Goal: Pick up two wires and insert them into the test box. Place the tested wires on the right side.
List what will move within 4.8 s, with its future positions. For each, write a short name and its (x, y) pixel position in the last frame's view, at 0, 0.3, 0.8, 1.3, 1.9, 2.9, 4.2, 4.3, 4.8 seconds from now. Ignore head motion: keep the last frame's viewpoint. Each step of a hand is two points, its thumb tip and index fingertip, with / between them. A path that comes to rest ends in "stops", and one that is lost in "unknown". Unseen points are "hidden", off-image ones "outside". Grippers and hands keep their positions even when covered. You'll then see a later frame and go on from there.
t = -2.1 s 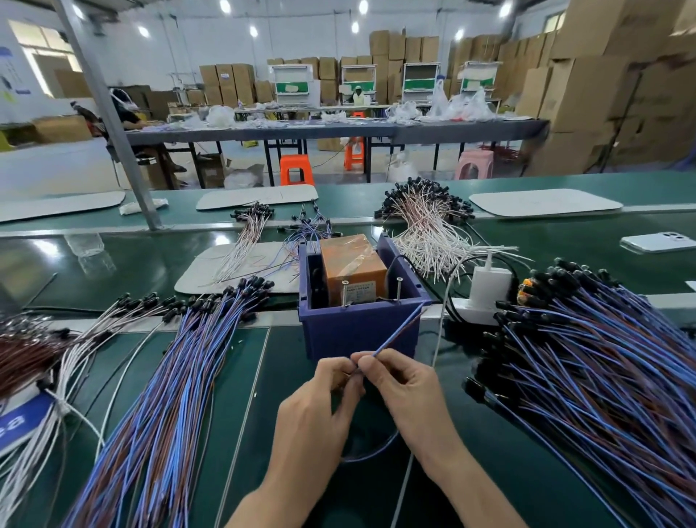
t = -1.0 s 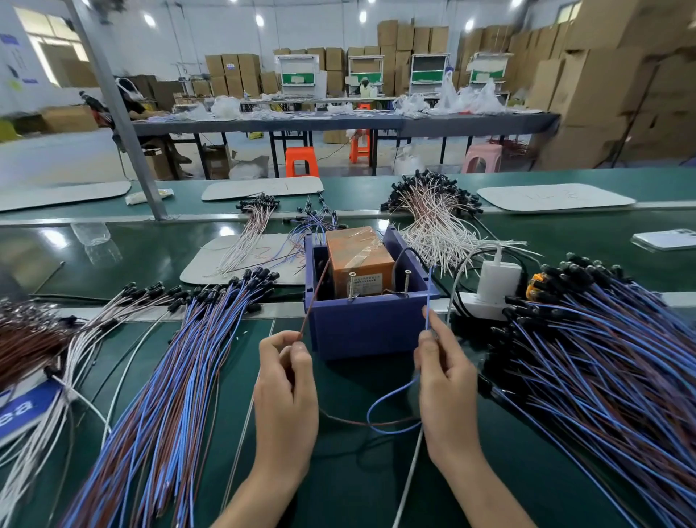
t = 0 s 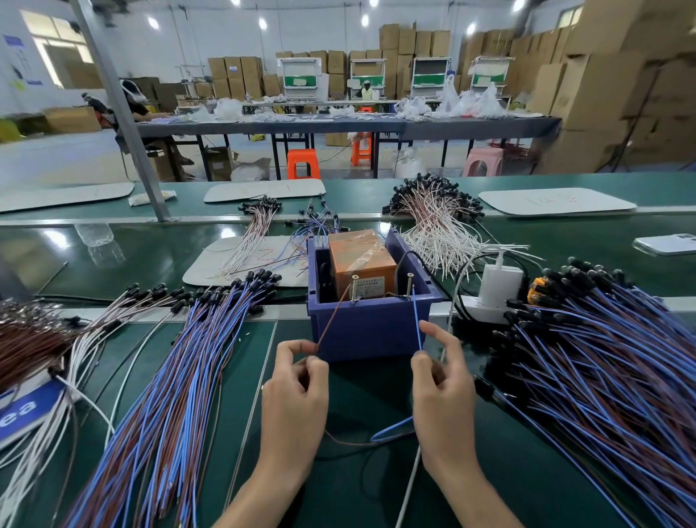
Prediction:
blue and brown wire pair with indicator lamp: (381, 438) (380, 437) (381, 438) (380, 439) (380, 438) (371, 438) outside outside hidden
left hand: (314, 363)/(320, 357) (316, 362)/(323, 358) (316, 365)/(322, 360) (312, 366)/(320, 364) (310, 363)/(317, 360) (272, 357)/(260, 333) (619, 192)/(636, 197) (622, 209)/(637, 226) (548, 303)/(541, 347)
right hand: (416, 353)/(416, 324) (415, 353)/(414, 323) (415, 353)/(411, 326) (415, 358)/(410, 324) (414, 355)/(409, 326) (458, 356)/(436, 337) outside outside (690, 339)/(675, 315)

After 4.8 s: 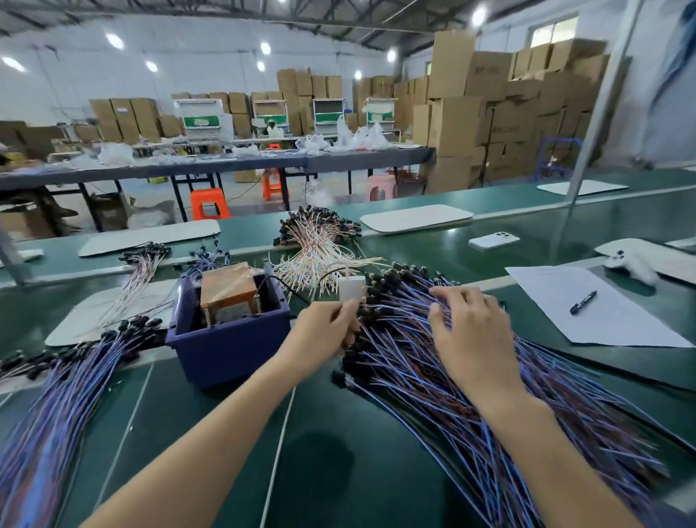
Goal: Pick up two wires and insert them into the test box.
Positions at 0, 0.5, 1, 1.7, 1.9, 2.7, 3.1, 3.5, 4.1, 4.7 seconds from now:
blue and brown wire pair with indicator lamp: hidden hidden hidden hidden hidden (221, 353) (261, 401) (220, 417) (232, 435) (251, 442)
left hand: (355, 298)/(356, 333) (176, 394)/(164, 420) (27, 387)/(20, 413) (13, 386)/(21, 411) (20, 385)/(21, 407) (200, 360)/(201, 364) (208, 402)/(214, 400) (162, 354)/(173, 337) (218, 387)/(224, 378) (154, 378)/(155, 364)
right hand: (434, 306)/(432, 292) (215, 373)/(215, 368) (220, 390)/(210, 392) (227, 385)/(214, 391) (230, 382)/(216, 389) (286, 289)/(252, 289) (326, 322)/(310, 317) (252, 363)/(236, 375) (231, 365)/(217, 364) (283, 344)/(270, 329)

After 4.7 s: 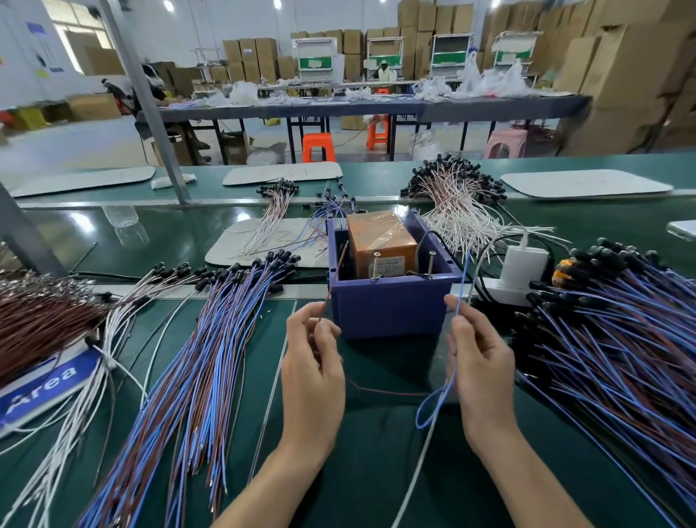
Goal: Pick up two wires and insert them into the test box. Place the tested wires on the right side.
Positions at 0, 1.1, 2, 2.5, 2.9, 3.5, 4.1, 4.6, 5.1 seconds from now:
blue and brown wire pair with indicator lamp: (422, 422) (419, 410) (419, 408) (380, 401) (416, 386) (695, 135) outside hidden hidden
left hand: (324, 324)/(330, 311) (335, 338)/(347, 320) (335, 339)/(347, 323) (318, 331)/(302, 298) (372, 340)/(371, 316) outside (652, 203)/(662, 223) (568, 307)/(549, 351) (271, 330)/(271, 346)
right hand: (455, 317)/(443, 297) (443, 326)/(435, 314) (439, 327)/(432, 316) (458, 332)/(441, 313) (515, 316)/(500, 301) outside/(680, 123) outside (684, 322)/(663, 294) (348, 342)/(339, 342)

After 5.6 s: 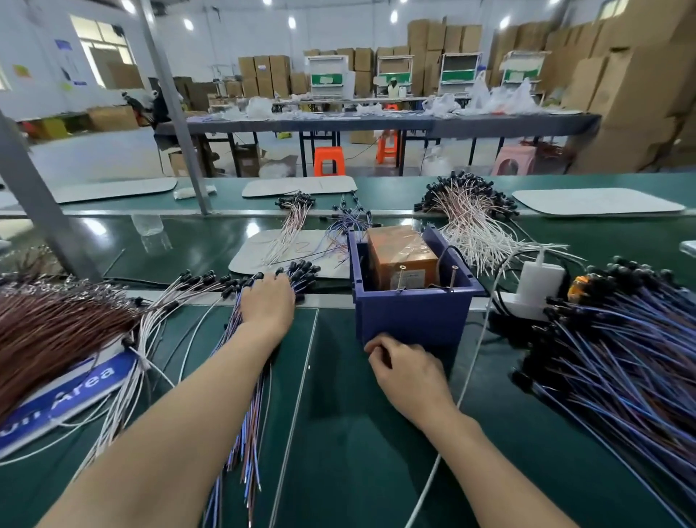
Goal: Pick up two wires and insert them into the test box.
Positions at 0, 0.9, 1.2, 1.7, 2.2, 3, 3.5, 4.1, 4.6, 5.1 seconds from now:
blue and brown wire pair with indicator lamp: hidden (271, 259) (301, 187) (454, 375) (417, 419) (406, 451) (407, 423) (418, 408) (416, 414) (415, 413)
left hand: (282, 288)/(280, 285) (268, 262)/(266, 268) (315, 188)/(312, 194) (430, 361)/(425, 348) (403, 326)/(436, 291) (415, 358)/(416, 351) (353, 335)/(361, 325) (365, 336)/(373, 329) stops
right hand: (375, 347)/(367, 347) (377, 346)/(370, 348) (391, 324)/(371, 329) (522, 307)/(516, 312) (481, 330)/(447, 339) (420, 336)/(402, 332) (464, 323)/(456, 320) (475, 305)/(468, 305) (461, 308)/(459, 310) (460, 308)/(457, 312)

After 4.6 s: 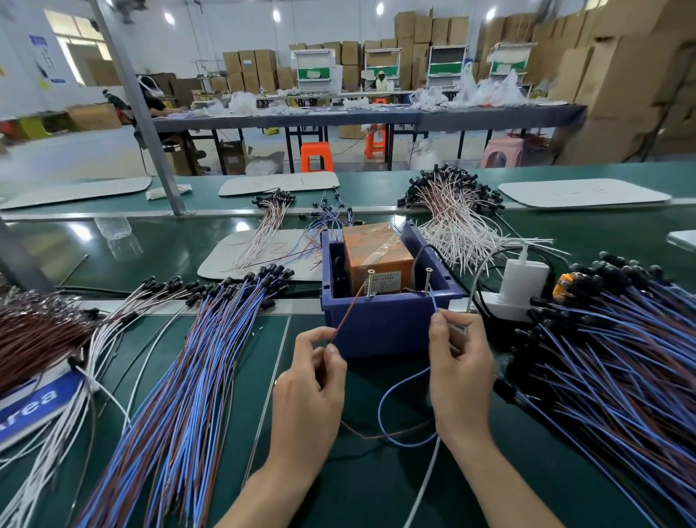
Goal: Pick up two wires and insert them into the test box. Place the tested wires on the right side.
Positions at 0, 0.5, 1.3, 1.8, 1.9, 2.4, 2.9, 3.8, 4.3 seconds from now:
blue and brown wire pair with indicator lamp: (386, 435) (386, 435) (383, 431) (398, 437) (405, 444) (656, 410) (691, 224) hidden hidden
left hand: (335, 350)/(340, 341) (336, 351)/(343, 343) (296, 342)/(302, 344) (284, 354)/(288, 349) (322, 358)/(327, 356) (623, 390)/outside (610, 169)/(641, 184) (623, 285)/(590, 334) (261, 350)/(256, 370)
right hand: (436, 315)/(433, 317) (435, 315)/(432, 319) (461, 328)/(450, 323) (505, 364)/(499, 346) (515, 357)/(508, 338) unknown

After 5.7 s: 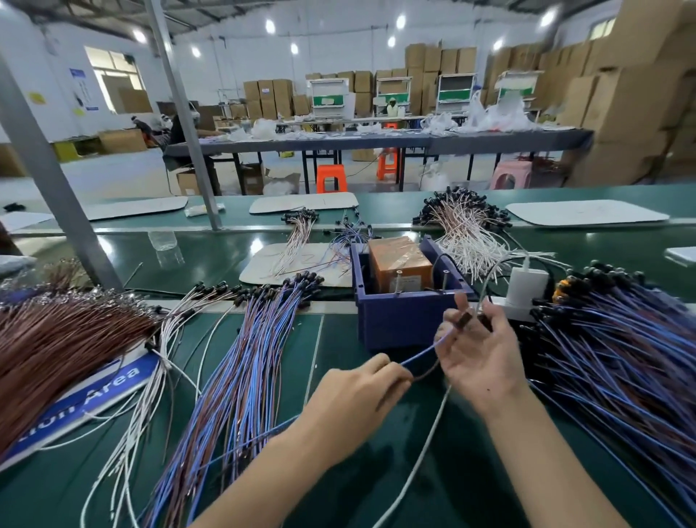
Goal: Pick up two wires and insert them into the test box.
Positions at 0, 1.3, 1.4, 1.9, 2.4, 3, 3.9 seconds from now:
blue and brown wire pair with indicator lamp: (405, 364) (439, 437) (437, 435) (419, 421) (409, 401) (413, 406) (412, 407)
left hand: (409, 381)/(410, 378) (430, 361)/(451, 344) (430, 361)/(451, 351) (403, 335)/(408, 339) (383, 331)/(388, 332) (387, 335)/(392, 330) (387, 337)/(391, 331)
right hand: (478, 296)/(454, 292) (451, 317)/(420, 323) (442, 322)/(420, 324) (428, 322)/(414, 325) (464, 319)/(464, 299) (464, 315)/(456, 312) (457, 317)/(453, 309)

